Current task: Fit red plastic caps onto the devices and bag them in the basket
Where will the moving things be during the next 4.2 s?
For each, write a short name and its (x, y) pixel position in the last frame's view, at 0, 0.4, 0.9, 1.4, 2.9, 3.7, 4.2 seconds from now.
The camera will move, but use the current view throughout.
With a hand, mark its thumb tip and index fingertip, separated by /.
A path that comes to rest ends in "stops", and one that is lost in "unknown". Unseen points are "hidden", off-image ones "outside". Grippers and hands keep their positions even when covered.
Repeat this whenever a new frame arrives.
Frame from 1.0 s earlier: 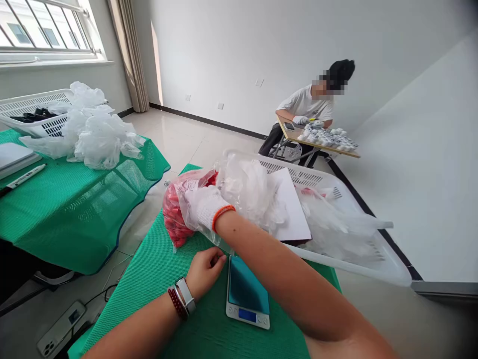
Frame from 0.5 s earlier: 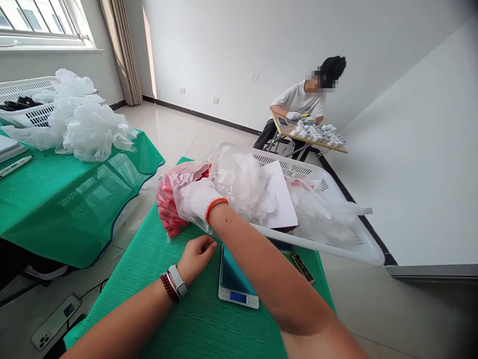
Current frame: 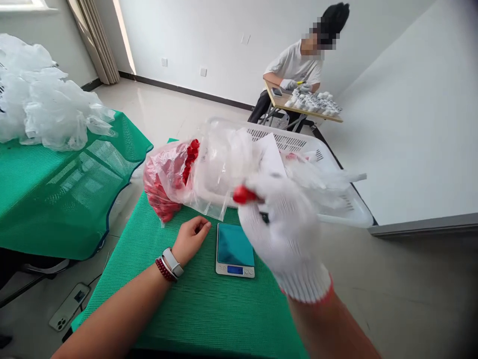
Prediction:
red plastic elbow cap: (243, 195) (235, 243) (237, 241) (237, 241) (239, 247) (234, 246) (232, 242)
clear lighter with green button: hidden hidden (276, 238) (276, 238) (266, 243) (268, 246) (282, 238)
left hand: (211, 223)/(209, 230) (214, 222)/(210, 229) (214, 223)/(210, 229) (213, 224)/(211, 228) (238, 246)/(245, 241) (236, 247)/(244, 242) (233, 243)/(241, 237)
right hand: (242, 215)/(237, 206) (247, 243)/(241, 238) (280, 236)/(277, 226) (288, 234)/(281, 225) (267, 247)/(267, 242) (267, 247)/(268, 246) (270, 238)/(270, 228)

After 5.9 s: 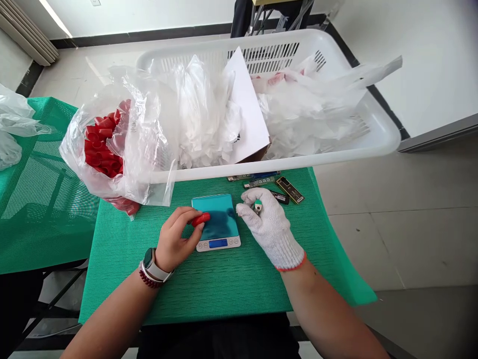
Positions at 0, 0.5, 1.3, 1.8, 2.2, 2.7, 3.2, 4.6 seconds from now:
clear lighter with green button: (258, 206) (262, 209) (257, 208) (252, 203) (259, 206) (249, 206) (274, 197) (261, 213)
left hand: (201, 221)/(204, 214) (200, 221)/(204, 214) (200, 222)/(203, 215) (201, 222)/(204, 215) (201, 222)/(204, 215) (200, 221)/(203, 215) (198, 219)/(197, 213) (197, 224)/(193, 213)
right hand: (237, 205)/(246, 201) (240, 206)/(242, 212) (235, 206)/(236, 209) (239, 204)/(242, 200) (239, 203)/(241, 208) (234, 204)/(232, 201) (261, 195)/(256, 186) (263, 194)/(249, 219)

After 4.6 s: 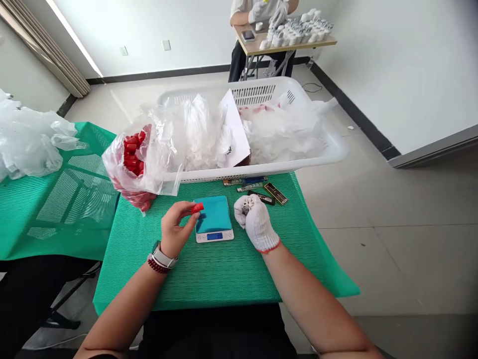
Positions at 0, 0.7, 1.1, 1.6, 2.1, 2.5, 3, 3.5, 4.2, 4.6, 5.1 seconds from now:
red plastic elbow cap: (197, 207) (196, 220) (194, 222) (199, 225) (194, 225) (195, 226) (198, 229) (199, 230) (196, 228) (200, 232) (202, 234)
clear lighter with green button: (247, 206) (214, 224) (214, 227) (217, 229) (215, 231) (214, 230) (217, 226) stops
left hand: (197, 214)/(195, 205) (196, 226)/(194, 213) (195, 229)/(192, 216) (199, 233)/(197, 221) (193, 230)/(194, 218) (198, 235)/(196, 221) (199, 238)/(197, 224) (197, 236)/(198, 223) (198, 237)/(196, 224) (199, 239)/(199, 226) (200, 241)/(200, 228)
right hand: (248, 191)/(239, 212) (216, 206)/(211, 226) (218, 211)/(210, 230) (220, 211)/(212, 229) (217, 218)/(210, 232) (218, 220)/(211, 233) (211, 217)/(209, 221) (208, 218)/(207, 213) (208, 222)/(208, 216) stops

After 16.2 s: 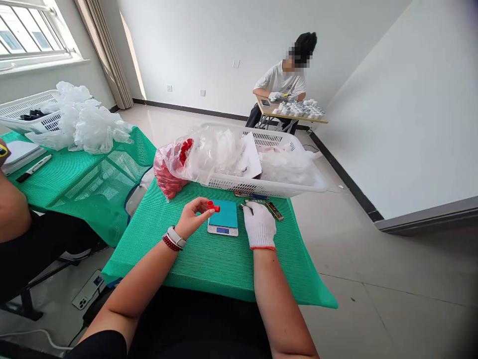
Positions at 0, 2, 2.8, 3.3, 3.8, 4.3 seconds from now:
left hand: (215, 210)/(211, 206) (222, 213)/(217, 221) (219, 210)/(216, 214) (219, 209)/(216, 216) (217, 209)/(213, 221) (218, 211)/(212, 221)

